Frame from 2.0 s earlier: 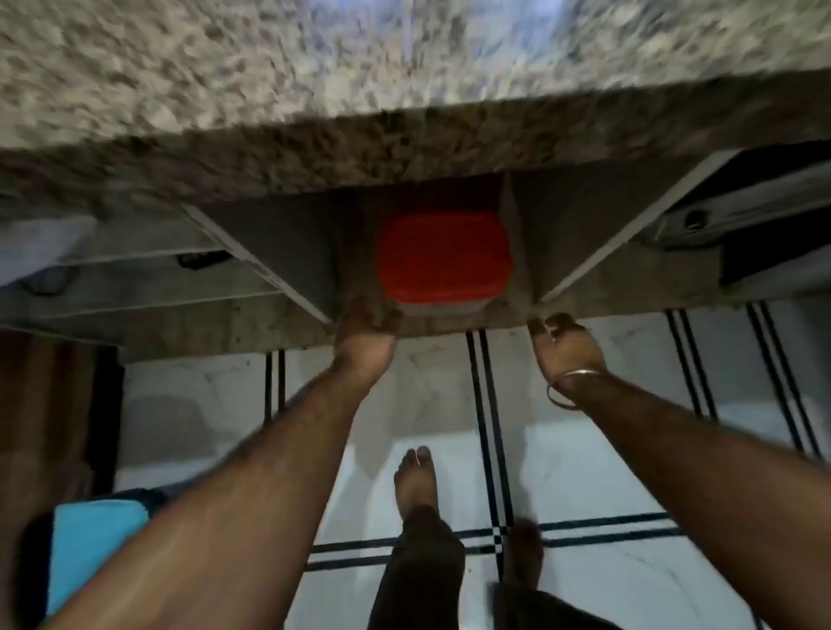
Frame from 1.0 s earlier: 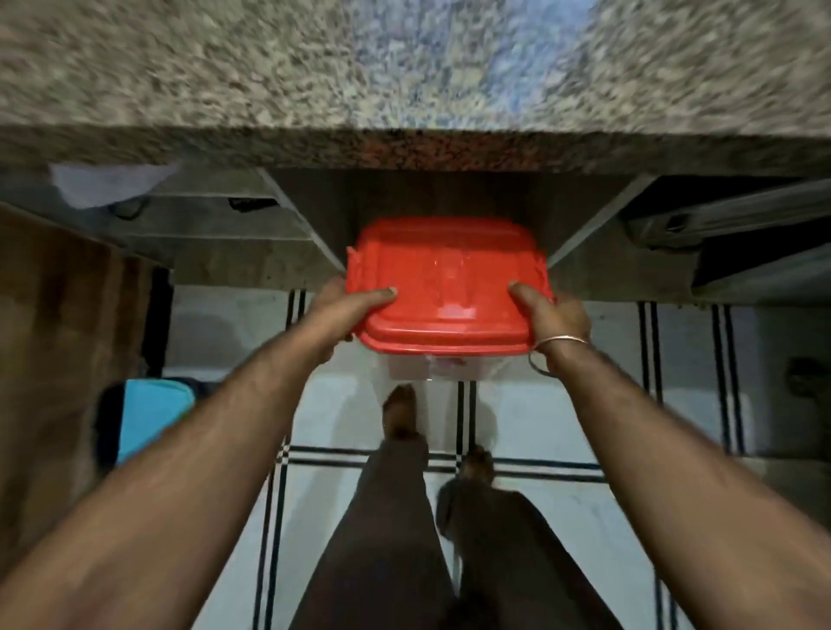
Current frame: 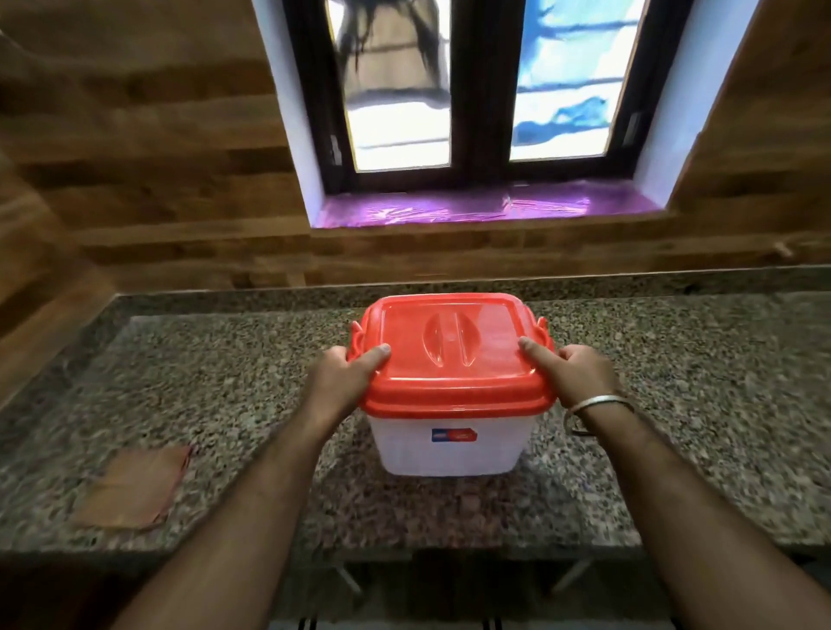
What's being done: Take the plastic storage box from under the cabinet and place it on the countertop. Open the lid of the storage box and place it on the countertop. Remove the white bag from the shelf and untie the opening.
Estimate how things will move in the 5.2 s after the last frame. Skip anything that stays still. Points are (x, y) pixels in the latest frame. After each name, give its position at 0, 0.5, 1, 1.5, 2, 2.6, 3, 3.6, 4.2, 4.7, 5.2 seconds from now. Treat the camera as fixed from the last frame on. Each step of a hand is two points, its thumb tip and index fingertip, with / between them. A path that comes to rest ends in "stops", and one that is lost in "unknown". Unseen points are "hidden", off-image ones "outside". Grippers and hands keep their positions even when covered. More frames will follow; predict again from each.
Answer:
translucent plastic storage box: (452, 429) (454, 406) (456, 414) (456, 414) (460, 408) (450, 363) (449, 363) (452, 360) hidden hidden hidden
red plastic lid: (452, 351) (453, 341) (453, 347) (453, 348) (451, 318) (571, 211) (588, 351) (586, 366) hidden hidden hidden
left hand: (386, 342)/(370, 363) (370, 324)/(361, 369) (360, 364)/(373, 375) (357, 332)/(381, 357) (334, 328)/(379, 360) (531, 396)/(496, 380) (507, 393)/(483, 391) (524, 398)/(485, 390) outside outside outside
right hand: (522, 338)/(547, 376) (536, 316)/(553, 363) (535, 358)/(528, 370) (492, 327)/(535, 338) (486, 293)/(509, 287) (576, 247)/(612, 229) (584, 384)/(564, 362) (559, 328)/(558, 350) (93, 57)/(93, 63) outside outside

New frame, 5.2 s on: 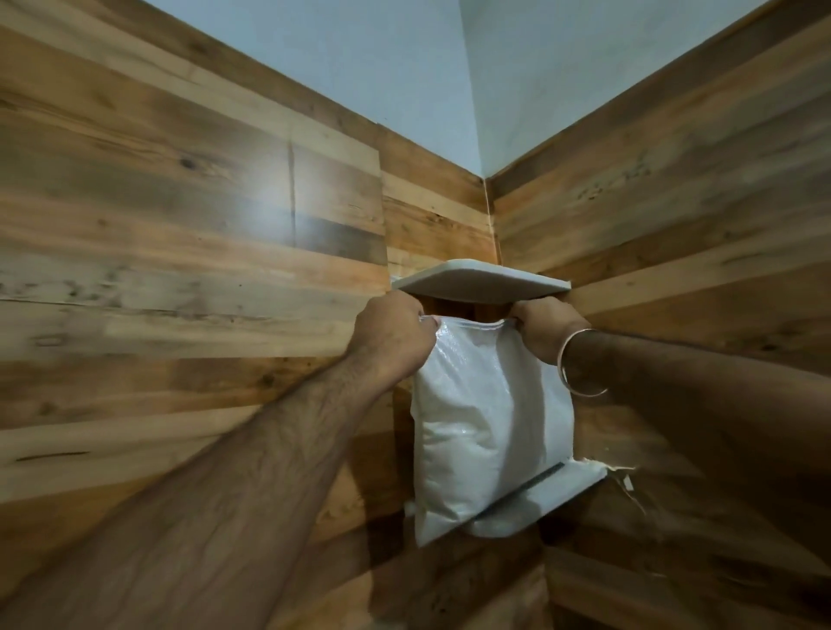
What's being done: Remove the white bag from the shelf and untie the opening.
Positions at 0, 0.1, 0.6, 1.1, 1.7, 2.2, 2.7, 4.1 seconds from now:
white plastic zip bag: (490, 418) (503, 402) hidden hidden hidden hidden hidden hidden
left hand: (436, 315)/(421, 343) (444, 293)/(429, 324) outside unknown
right hand: (517, 319)/(510, 324) (531, 299)/(523, 303) outside unknown

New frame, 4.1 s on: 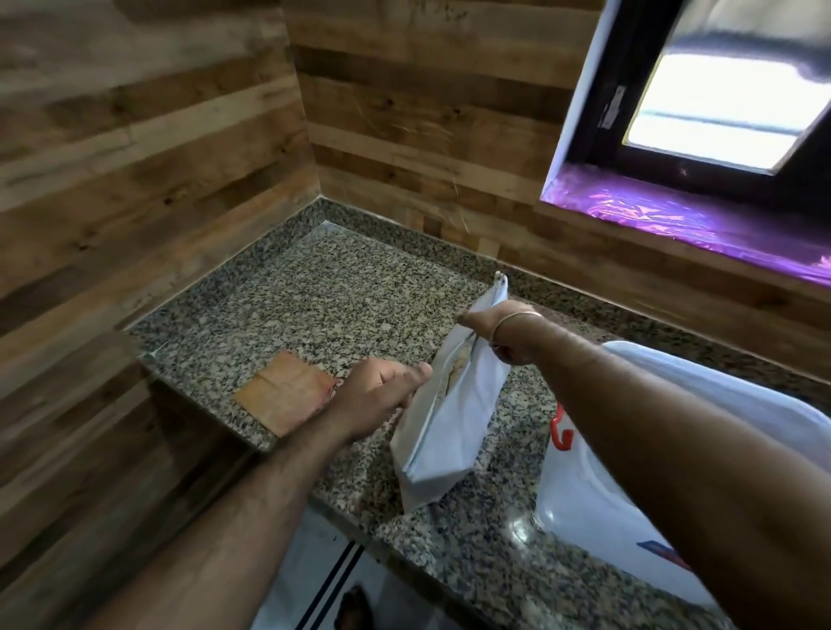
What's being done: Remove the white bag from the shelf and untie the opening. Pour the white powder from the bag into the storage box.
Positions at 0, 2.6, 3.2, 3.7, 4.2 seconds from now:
white plastic zip bag: (451, 405) (716, 303) (746, 345) (742, 370) (745, 392)
left hand: (429, 367)/(405, 404) (709, 86)/(705, 106) outside/(822, 147) outside outside
right hand: (457, 319)/(488, 337) outside outside outside outside

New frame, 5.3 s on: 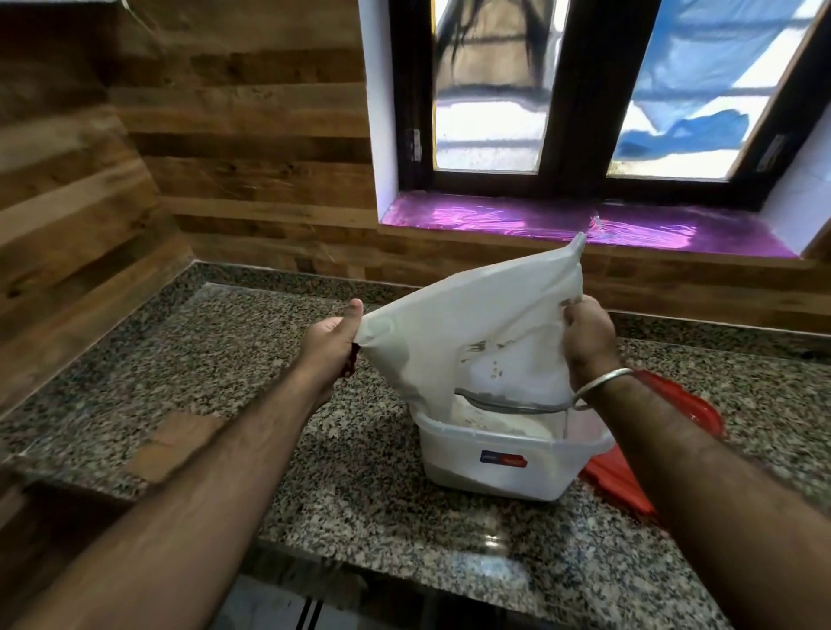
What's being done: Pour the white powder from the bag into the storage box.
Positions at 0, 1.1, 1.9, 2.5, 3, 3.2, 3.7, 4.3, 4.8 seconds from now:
white plastic zip bag: (483, 338) (490, 341) (492, 341) (490, 348) (498, 338) (499, 340) (505, 347) (500, 346) (499, 320)
left hand: (357, 300)/(362, 336) (407, 220)/(388, 273) (371, 255)/(393, 252) (472, 279)/(443, 287) (476, 260)/(445, 271) (478, 261)/(441, 270) (544, 313)/(517, 236) (508, 292)/(471, 288) (476, 247)/(432, 259)
right hand: (569, 310)/(554, 317) (520, 295)/(531, 284) (523, 281)/(534, 291) (516, 331)/(535, 266) (508, 392)/(507, 319) (523, 342)/(553, 265) (588, 275)/(586, 280) (582, 267)/(592, 240) (642, 260)/(583, 261)

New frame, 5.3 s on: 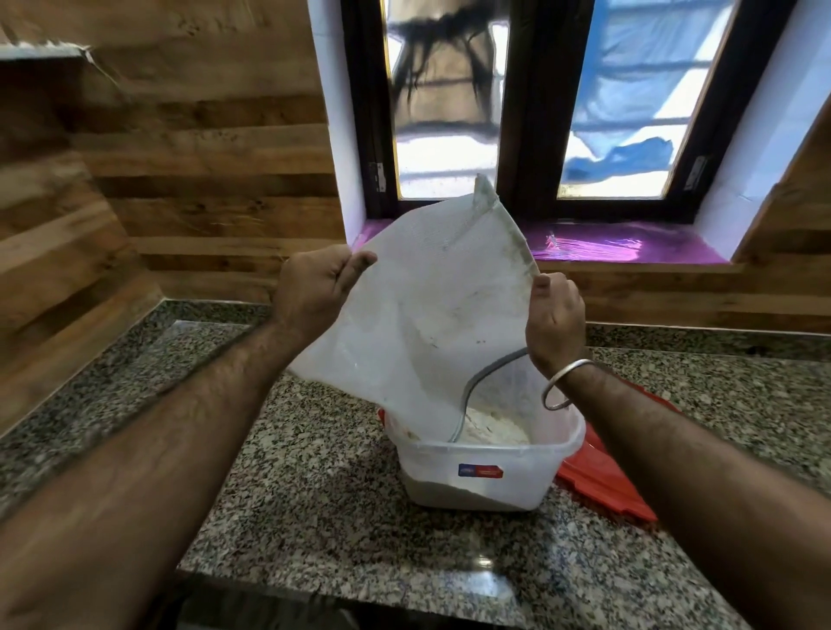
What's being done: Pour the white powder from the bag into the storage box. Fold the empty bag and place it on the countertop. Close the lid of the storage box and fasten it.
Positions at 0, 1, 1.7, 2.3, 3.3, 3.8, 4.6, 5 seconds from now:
red plastic lid: (610, 465) (610, 465) (610, 465) (610, 465) (610, 465) (610, 465) (635, 445) (661, 376)
white plastic zip bag: (428, 312) (424, 280) (364, 331) (279, 422) (299, 444) stops
left hand: (368, 251)/(340, 285) (326, 241)/(329, 283) (269, 302)/(298, 322) (228, 402)/(229, 420) (306, 421)/(321, 389) (333, 305)/(335, 313) (543, 455)/(497, 457) (552, 436)/(513, 449)
right hand: (548, 273)/(539, 300) (527, 272)/(509, 276) (437, 288)/(431, 292) (330, 399)/(357, 380) (248, 491)/(297, 432) (372, 348)/(379, 329) (584, 502)/(586, 498) (609, 369)/(611, 362)

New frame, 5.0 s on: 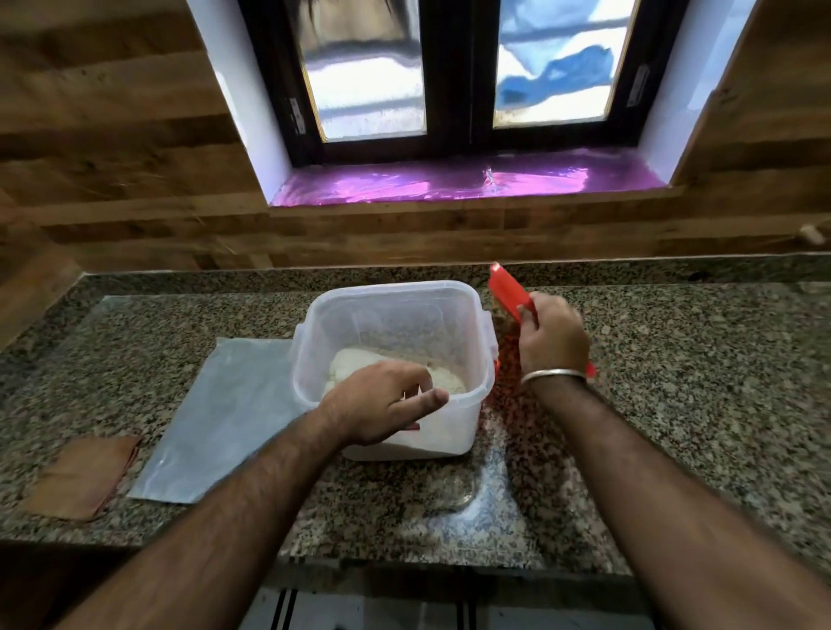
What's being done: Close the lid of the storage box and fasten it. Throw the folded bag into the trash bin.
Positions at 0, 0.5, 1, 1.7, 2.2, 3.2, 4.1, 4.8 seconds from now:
translucent plastic storage box: (395, 366) (395, 366) (395, 366) (395, 366) (395, 366) (399, 415) (409, 312) (423, 306)
red plastic lid: (535, 316) (404, 202) (406, 330) (400, 339) (396, 339) (396, 334) (411, 242) (414, 243)
left hand: (447, 386)/(422, 401) (290, 197)/(266, 206) (320, 293)/(298, 298) (330, 306)/(311, 323) (337, 317)/(322, 342) (367, 366)/(331, 321) (367, 245)/(343, 226) (193, 400)/(194, 399)
right hand: (526, 310)/(530, 302) (489, 156)/(482, 148) (469, 289)/(490, 318) (452, 300)/(478, 325) (434, 311)/(473, 335) (415, 352)/(451, 320) (409, 269)/(431, 237) (285, 412)/(307, 407)

